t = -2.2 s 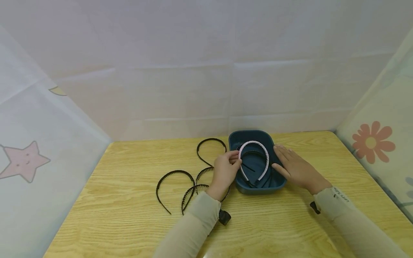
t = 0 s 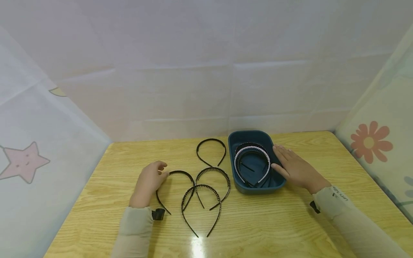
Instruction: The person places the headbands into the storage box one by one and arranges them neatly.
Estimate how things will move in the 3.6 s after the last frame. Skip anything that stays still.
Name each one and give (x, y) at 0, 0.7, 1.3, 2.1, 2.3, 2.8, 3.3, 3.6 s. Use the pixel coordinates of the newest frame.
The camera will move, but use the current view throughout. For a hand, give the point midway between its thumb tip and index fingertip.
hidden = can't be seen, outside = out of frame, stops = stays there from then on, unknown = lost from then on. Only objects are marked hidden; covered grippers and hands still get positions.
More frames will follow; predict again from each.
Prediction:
black toothed headband: (175, 190) (173, 188) (171, 178) (174, 164) (176, 161) (194, 158) (210, 151) (221, 146)
left hand: (162, 170) (155, 180) (150, 171) (151, 158) (153, 156) (171, 154) (187, 147) (199, 144)

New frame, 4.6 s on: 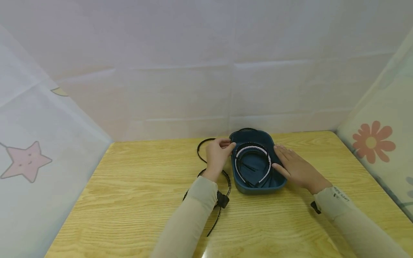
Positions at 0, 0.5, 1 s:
black toothed headband: (248, 148) (254, 147) (253, 159)

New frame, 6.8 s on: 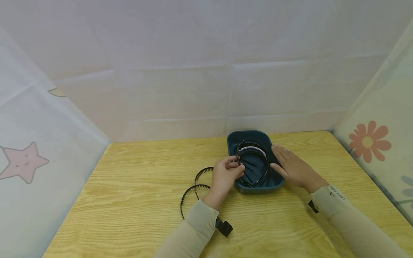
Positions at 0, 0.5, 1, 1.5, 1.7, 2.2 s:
thin black headband: (252, 159) (253, 165) (249, 168) stops
left hand: (235, 161) (237, 161) (226, 163) (200, 171) (193, 175) unknown

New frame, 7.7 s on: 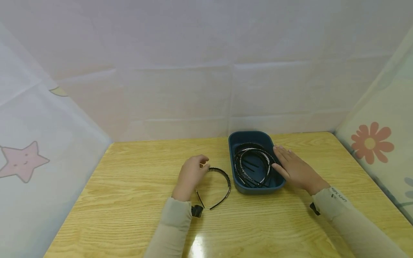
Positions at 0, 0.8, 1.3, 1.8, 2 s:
left hand: (205, 163) (195, 174) stops

